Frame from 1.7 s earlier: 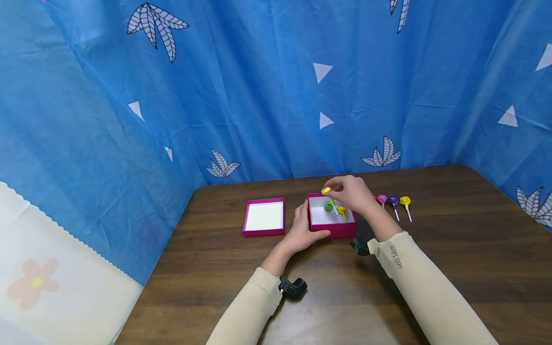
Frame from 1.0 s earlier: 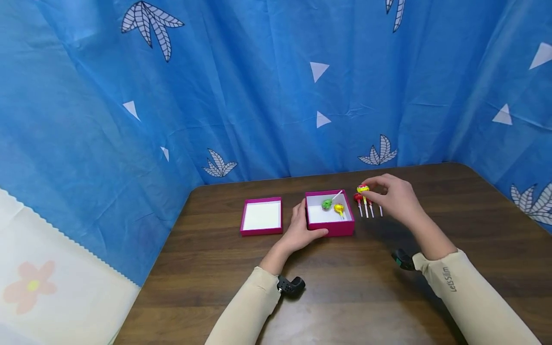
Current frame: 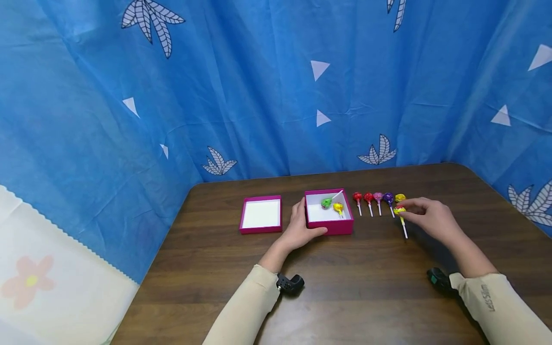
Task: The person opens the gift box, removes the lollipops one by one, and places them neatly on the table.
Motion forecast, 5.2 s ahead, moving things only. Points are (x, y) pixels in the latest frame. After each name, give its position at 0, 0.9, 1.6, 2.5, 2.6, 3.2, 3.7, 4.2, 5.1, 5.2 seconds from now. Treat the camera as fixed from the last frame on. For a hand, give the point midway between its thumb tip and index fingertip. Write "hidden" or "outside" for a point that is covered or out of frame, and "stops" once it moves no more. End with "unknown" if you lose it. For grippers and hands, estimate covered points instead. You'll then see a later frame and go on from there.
yellow lollipop: (400, 212) (404, 224) stops
right hand: (402, 211) (405, 221) (404, 223) (407, 224) (406, 222) (405, 212) (385, 195) (345, 193) (321, 218) (320, 220)

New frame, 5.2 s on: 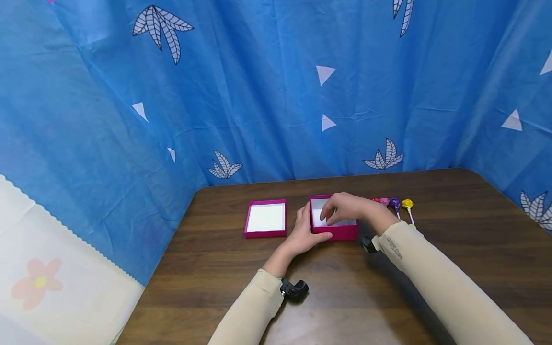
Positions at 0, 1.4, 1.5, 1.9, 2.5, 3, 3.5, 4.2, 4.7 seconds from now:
purple lollipop: hidden hidden hidden hidden (319, 221) (322, 205) (337, 196) (370, 206) (385, 215)
right hand: (325, 224) (318, 233) (318, 233) (319, 233) (320, 223) (323, 207) (336, 198) (369, 205) (386, 214)

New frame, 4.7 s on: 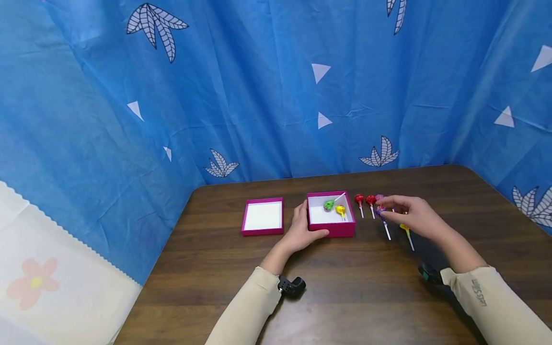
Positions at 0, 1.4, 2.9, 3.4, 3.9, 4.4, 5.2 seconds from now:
purple lollipop: (380, 212) (392, 227) (387, 227) (385, 228) (392, 227) stops
right hand: (382, 210) (392, 225) (390, 226) (387, 228) (393, 226) (392, 225) (393, 221)

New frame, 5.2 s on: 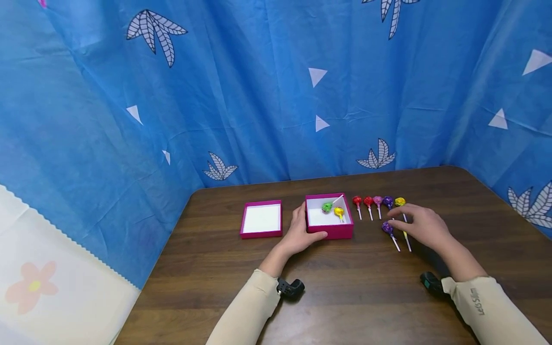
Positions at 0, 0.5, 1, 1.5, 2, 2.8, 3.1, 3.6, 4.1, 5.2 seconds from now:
green lollipop: (327, 207) (327, 207) (327, 207) (327, 207) (327, 207) (326, 209) (325, 208) (321, 211) (317, 213) (322, 194)
right hand: (390, 221) (378, 209) (352, 204) (334, 204) (329, 205) (327, 207) (325, 208) (320, 214) (316, 215) (319, 195)

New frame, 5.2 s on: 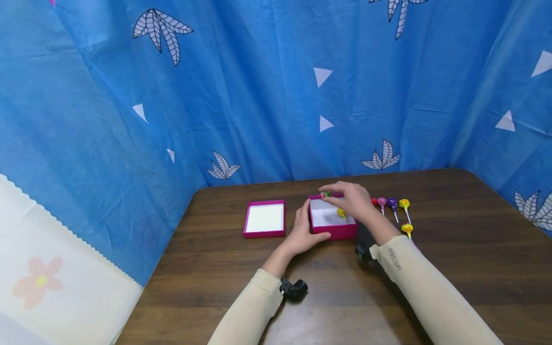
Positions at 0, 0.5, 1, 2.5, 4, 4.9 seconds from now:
green lollipop: (326, 195) (338, 190) (355, 194) (376, 226) stops
right hand: (323, 195) (338, 190) (354, 192) (374, 221) (376, 225) (378, 210)

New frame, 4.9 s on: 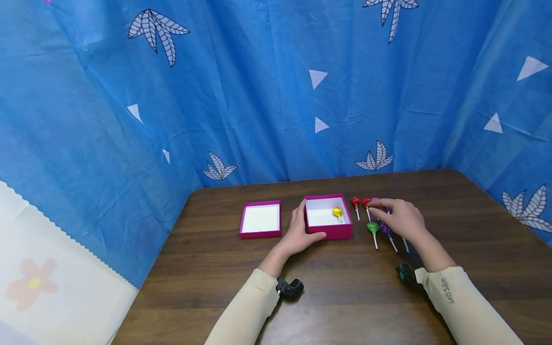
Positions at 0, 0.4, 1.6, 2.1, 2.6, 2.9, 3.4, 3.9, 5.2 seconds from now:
yellow lollipop: (337, 212) (337, 212) (337, 212) (337, 215) (333, 211) (332, 216) (329, 215) (326, 214) (343, 194)
right hand: (372, 209) (362, 202) (334, 207) (332, 212) (331, 213) (331, 216) (328, 215) (327, 214) (344, 193)

